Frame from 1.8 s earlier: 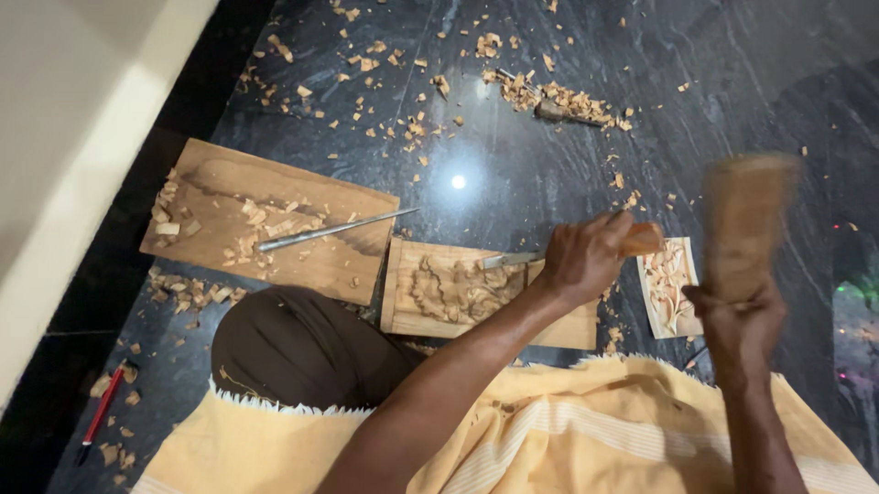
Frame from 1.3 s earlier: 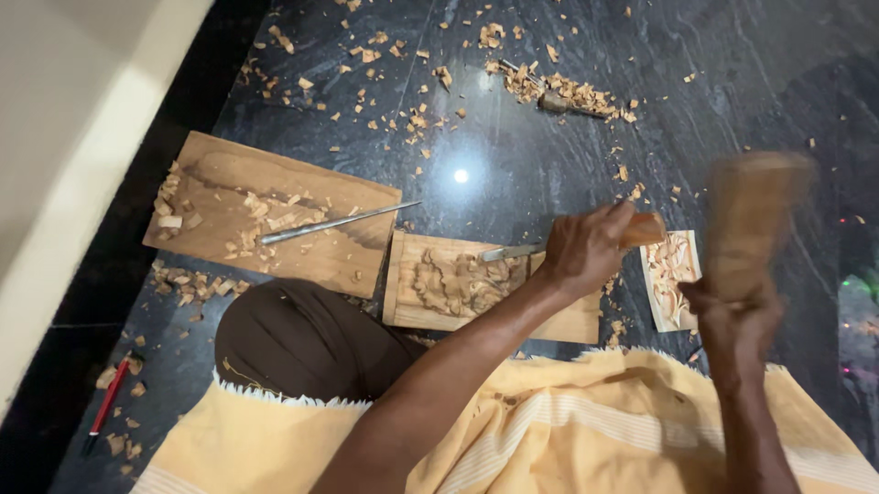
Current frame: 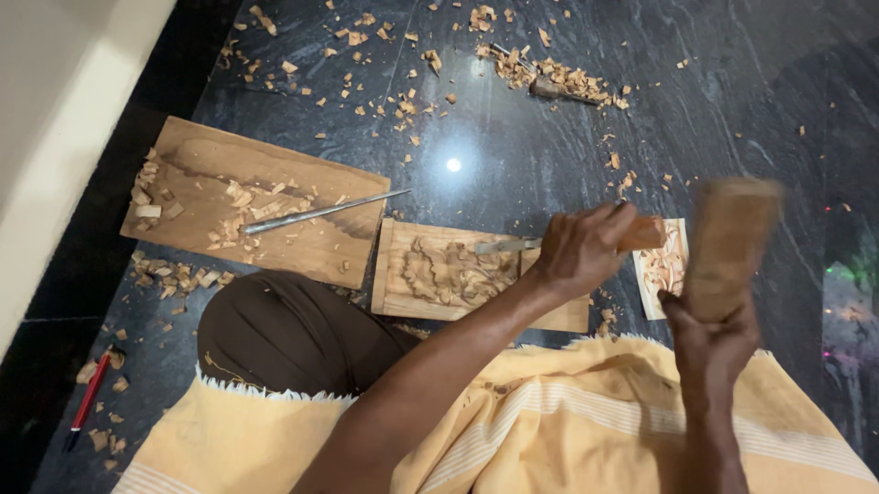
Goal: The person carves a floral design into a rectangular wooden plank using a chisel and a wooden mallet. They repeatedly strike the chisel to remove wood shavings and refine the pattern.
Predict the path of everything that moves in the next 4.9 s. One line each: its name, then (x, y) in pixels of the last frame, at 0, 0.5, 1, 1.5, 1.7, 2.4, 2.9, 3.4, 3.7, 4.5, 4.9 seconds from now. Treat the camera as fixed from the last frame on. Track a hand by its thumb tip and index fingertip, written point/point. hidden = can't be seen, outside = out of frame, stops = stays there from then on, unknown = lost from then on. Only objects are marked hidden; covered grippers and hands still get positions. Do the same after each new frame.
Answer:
chisel with orange wooden handle: (570, 240) (567, 234) (559, 225) (583, 258) (583, 263) (581, 264) (583, 266) (581, 266) (578, 270) (575, 267) (583, 272)
wooden block mallet: (725, 258) (756, 240) (743, 226) (794, 325) (791, 322) (800, 322) (804, 322) (781, 316) (723, 328) (702, 342) (721, 342)
left hand: (628, 233)/(623, 229) (612, 226)/(620, 211) (615, 211)/(613, 195) (648, 277)/(641, 248) (646, 281)/(644, 253) (648, 284)/(642, 261) (640, 285)/(642, 262) (621, 271)/(631, 265) (625, 286)/(634, 274) (633, 274)/(645, 273) (618, 288)/(635, 281)
right hand: (670, 298)/(702, 286) (666, 283)/(690, 269) (679, 268)/(712, 257) (714, 336)/(730, 349) (714, 332)/(733, 345) (723, 329)/(739, 342) (722, 330)/(742, 344) (693, 339)/(717, 340) (640, 347)/(663, 352) (631, 359)/(648, 366) (647, 354)/(667, 362)

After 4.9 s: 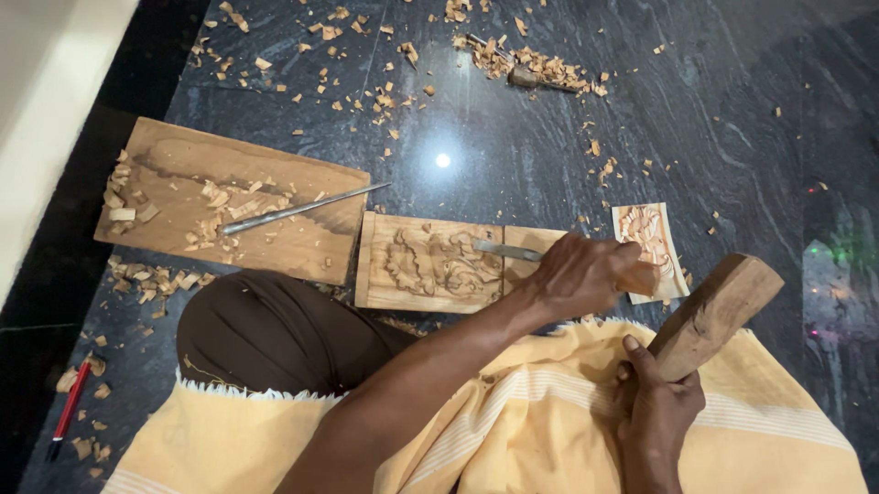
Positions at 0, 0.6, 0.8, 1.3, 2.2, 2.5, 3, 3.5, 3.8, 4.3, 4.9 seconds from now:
chisel with orange wooden handle: (566, 262) (566, 257) (567, 256) (568, 260) (562, 257) (566, 255) (566, 264) (565, 261) (561, 258) (561, 252) (565, 244)
wooden block mallet: (703, 327) (723, 325) (724, 326) (734, 330) (710, 329) (722, 328) (734, 334) (707, 330) (671, 315) (707, 317) (718, 296)
left hand: (602, 277)/(618, 268) (609, 266)/(614, 258) (616, 267)/(622, 262) (609, 278)/(620, 267) (603, 271)/(615, 260) (620, 279)/(647, 291) (602, 283)/(621, 277) (593, 281)/(605, 271) (592, 278)/(603, 267) (599, 266)/(611, 253) (605, 246)/(618, 236)
right hand: (631, 341)/(651, 348) (634, 343)/(663, 349) (638, 342)/(669, 346) (649, 339)/(674, 348) (617, 352)/(645, 355) (636, 350)/(661, 356) (646, 350)/(675, 353) (615, 351)/(648, 356) (611, 351)/(645, 344) (619, 346)/(646, 341) (627, 332)/(658, 323)

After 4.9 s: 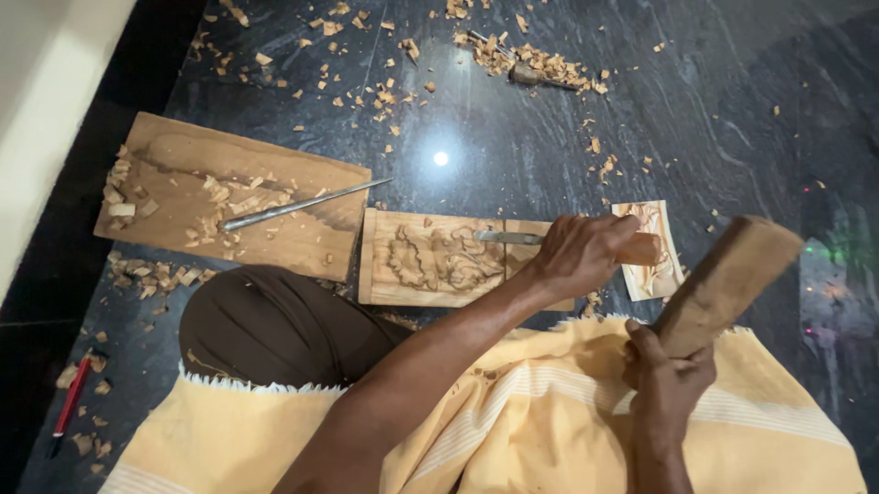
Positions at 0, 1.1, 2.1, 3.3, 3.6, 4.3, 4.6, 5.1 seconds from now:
chisel with orange wooden handle: (567, 242) (573, 251) (579, 257) (566, 253) (577, 250) (576, 248) stops
wooden block mallet: (718, 294) (771, 311) (746, 320) (679, 304) (739, 318) (778, 328) (726, 304) (742, 309)
left hand: (607, 243)/(620, 234) (617, 268)/(618, 254) (618, 280)/(628, 271) (603, 267)/(616, 257) (622, 264)/(635, 251) (615, 258)/(626, 244) (601, 263)/(614, 251) (608, 255)/(620, 243)
right hand: (628, 329)/(658, 321) (675, 324)/(712, 338) (657, 338)/(687, 342) (616, 345)/(647, 328) (649, 337)/(701, 329) (671, 333)/(723, 337) (638, 332)/(674, 329) (645, 333)/(683, 333)

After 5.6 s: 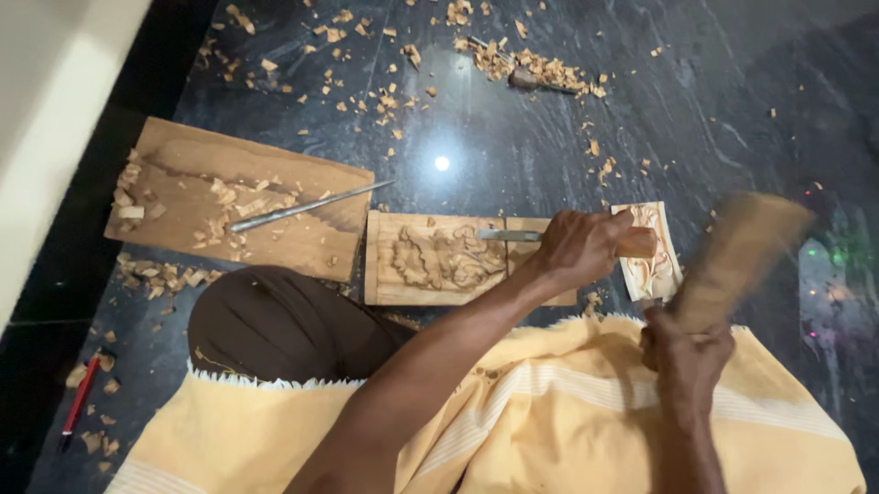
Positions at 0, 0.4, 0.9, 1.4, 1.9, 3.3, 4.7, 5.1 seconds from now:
chisel with orange wooden handle: (566, 239) (563, 233) (561, 236) (565, 235) (565, 232) (595, 245) (565, 236) (563, 240)
wooden block mallet: (728, 270) (723, 260) (672, 263) (694, 260) (736, 247) (767, 248) (739, 263) (702, 267)
left hand: (603, 236)/(618, 237) (603, 227)/(629, 227) (605, 227)/(625, 221) (613, 230)/(626, 220) (609, 230)/(623, 211) (665, 256)/(652, 245) (605, 233)/(622, 228) (613, 234)/(626, 224)
right hand: (652, 307)/(662, 313) (647, 295)/(659, 300) (625, 305)/(649, 294) (632, 303)/(646, 298) (656, 280)/(669, 283) (690, 288)/(717, 288) (655, 293)/(675, 295) (636, 308)/(651, 308)

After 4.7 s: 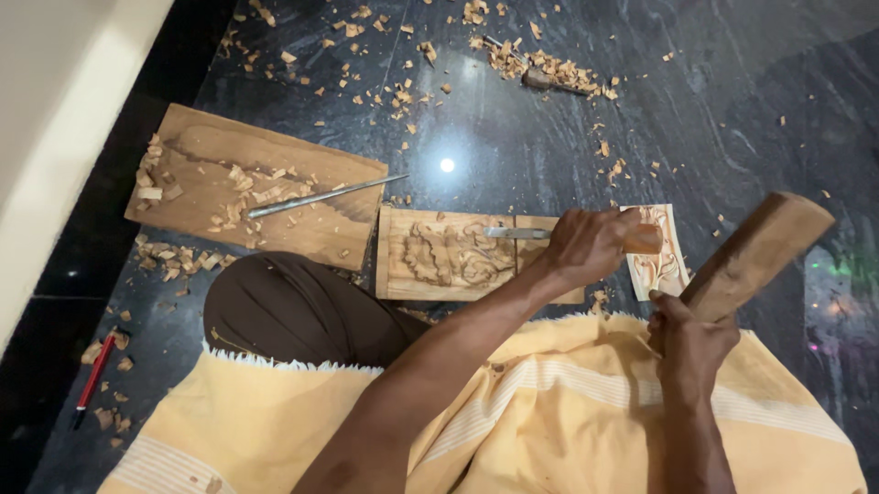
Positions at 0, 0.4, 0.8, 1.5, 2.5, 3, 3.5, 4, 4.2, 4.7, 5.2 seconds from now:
chisel with orange wooden handle: (573, 236) (570, 240) (568, 238) (567, 229) (578, 222) (566, 228) (563, 227) (556, 228) (559, 225) (558, 225) (552, 222)
wooden block mallet: (744, 266) (707, 270) (679, 269) (714, 257) (737, 215) (778, 274) (747, 244) (670, 237) (694, 232) (678, 226) (709, 210)
left hand: (612, 234)/(629, 229) (620, 235)/(633, 226) (612, 231)/(632, 219) (609, 223)/(619, 211) (637, 206)/(624, 199) (640, 243)/(617, 214) (607, 225)/(611, 207) (605, 218)/(605, 204) (600, 215)/(605, 201) (604, 216)/(610, 185) (596, 209)/(604, 182)
right hand: (660, 295)/(680, 298) (641, 309)/(656, 310) (628, 310)/(640, 311) (642, 291)/(654, 299) (659, 261)/(689, 248) (689, 292)/(714, 302) (652, 291)/(676, 283) (626, 293)/(650, 278) (636, 281)/(652, 276) (643, 276)/(681, 240) (655, 260)/(678, 248)

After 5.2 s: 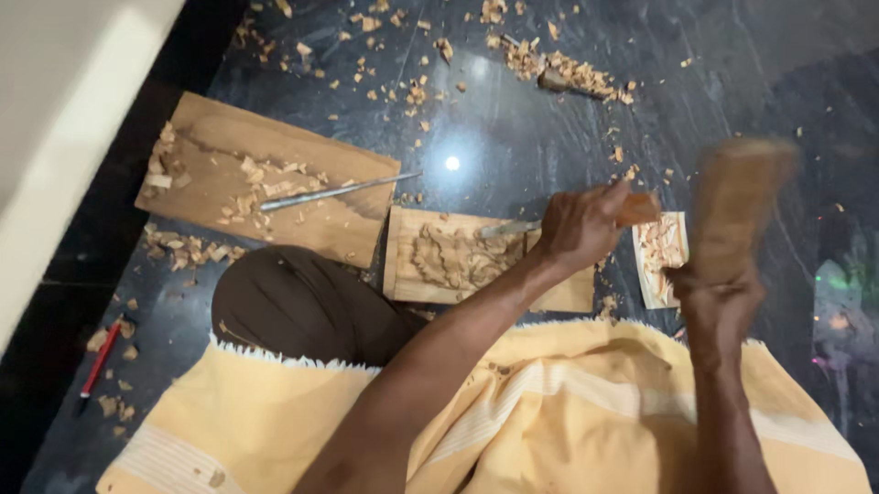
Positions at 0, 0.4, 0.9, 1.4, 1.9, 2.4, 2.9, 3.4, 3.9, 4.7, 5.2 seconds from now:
chisel with orange wooden handle: (570, 221) (565, 219) (591, 241) (581, 228) (593, 228) (586, 235) (582, 228) (601, 233) (577, 228) (586, 227) (583, 221)
wooden block mallet: (732, 218) (698, 224) (795, 279) (790, 270) (784, 261) (804, 299) (761, 252) (791, 250) (711, 245) (819, 269) (792, 222)
left hand: (617, 210)/(628, 183) (616, 209)/(624, 179) (636, 258)/(648, 241) (619, 237)/(628, 225) (636, 243)/(653, 223) (629, 239)/(635, 231) (621, 231)/(635, 225) (646, 243)/(659, 229) (623, 226)/(634, 215) (627, 228)/(639, 215) (624, 224)/(633, 211)
right hand: (672, 266)/(696, 254) (663, 267)/(698, 245) (701, 304)/(728, 309) (697, 297)/(732, 302) (689, 293)/(717, 298) (723, 303)/(758, 314) (680, 292)/(700, 297) (700, 281)/(735, 281) (682, 294)/(725, 286) (727, 281)/(762, 288) (691, 265)/(712, 264)

